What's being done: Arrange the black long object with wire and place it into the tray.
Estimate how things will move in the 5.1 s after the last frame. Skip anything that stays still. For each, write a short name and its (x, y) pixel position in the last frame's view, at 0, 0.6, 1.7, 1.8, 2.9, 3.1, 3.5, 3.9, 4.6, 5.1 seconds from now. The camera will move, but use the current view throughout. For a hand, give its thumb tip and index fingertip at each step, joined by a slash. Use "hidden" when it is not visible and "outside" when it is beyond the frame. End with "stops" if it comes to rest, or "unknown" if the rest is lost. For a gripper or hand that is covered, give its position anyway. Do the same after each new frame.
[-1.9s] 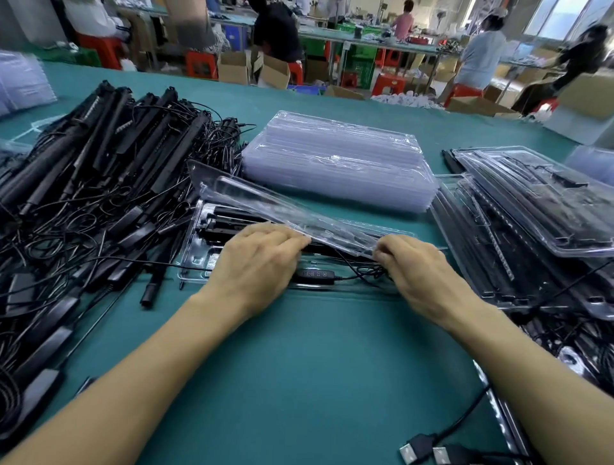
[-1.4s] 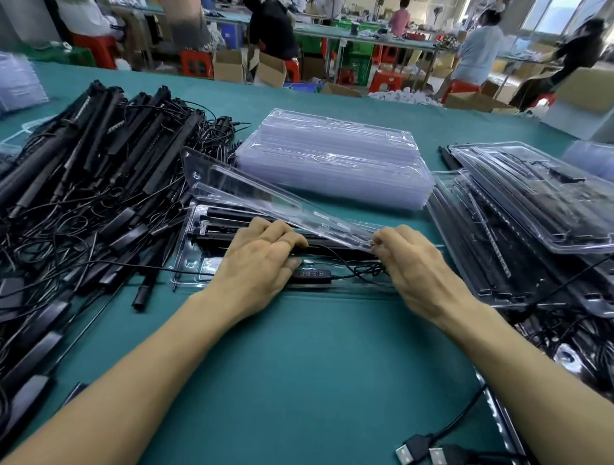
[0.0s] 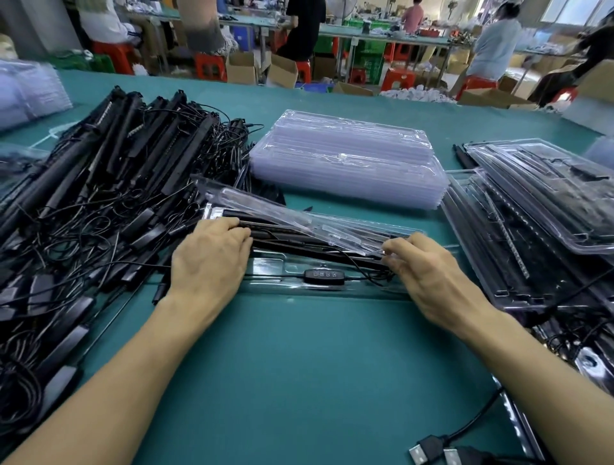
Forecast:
clear plastic clamshell tray: (317, 249) (314, 257) (311, 264) (311, 264) (317, 263) (317, 263) (316, 263) (313, 265) stops
left hand: (250, 236)/(244, 234) (274, 251)/(266, 240) (262, 277)/(246, 234) (260, 274)/(249, 233) (324, 303)/(313, 283) (321, 302)/(311, 288) (326, 305)/(314, 284) (327, 307)/(317, 282) (329, 305)/(320, 276) (333, 303)/(323, 277)
right hand: (386, 257)/(381, 250) (391, 250)/(389, 251) (362, 288)/(339, 271) (360, 292)/(337, 276) (320, 295)/(331, 286) (321, 286)/(333, 288) (323, 273)/(327, 281) (321, 284)/(336, 262) (321, 284)/(334, 265) (328, 283)/(332, 266)

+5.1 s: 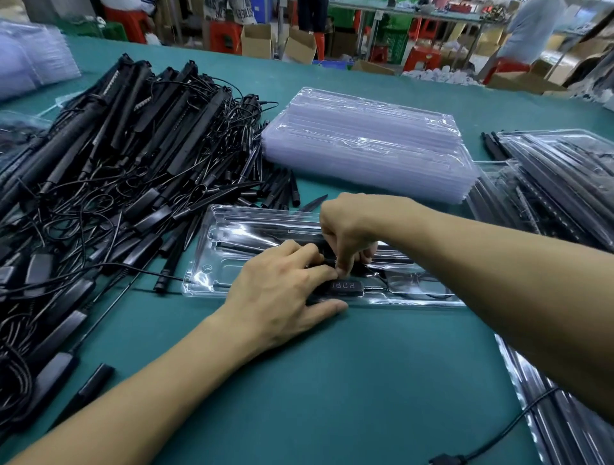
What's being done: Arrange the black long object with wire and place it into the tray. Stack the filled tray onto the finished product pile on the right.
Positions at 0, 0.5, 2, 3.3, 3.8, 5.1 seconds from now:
clear plastic clamshell tray: (322, 257) (329, 257) (356, 220) outside outside outside
black light bars with wire: (322, 246) (331, 247) (348, 198) outside outside outside
left hand: (347, 301)/(336, 271) (345, 303)/(325, 280) (335, 206)/(306, 220) (392, 214)/(359, 218) (465, 260)/(426, 253) (323, 156)/(323, 144)
right hand: (341, 277)/(346, 259) (342, 245)/(345, 224) (486, 113)/(510, 88) outside outside (381, 345)/(363, 333)

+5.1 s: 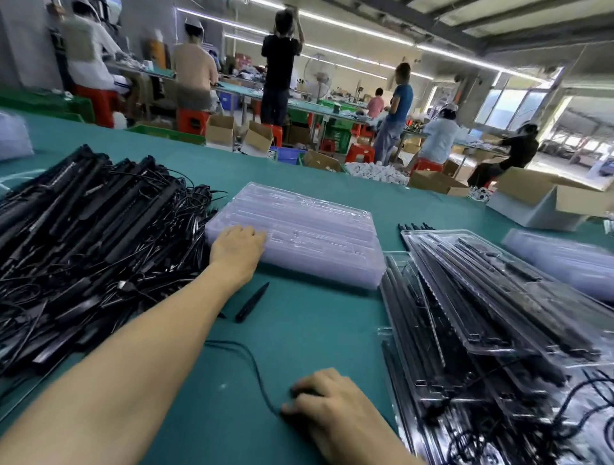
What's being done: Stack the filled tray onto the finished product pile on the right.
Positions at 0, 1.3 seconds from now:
left hand: (260, 246)/(260, 235) (261, 247)/(259, 248)
right hand: (296, 437)/(279, 425) (308, 251)/(305, 256)

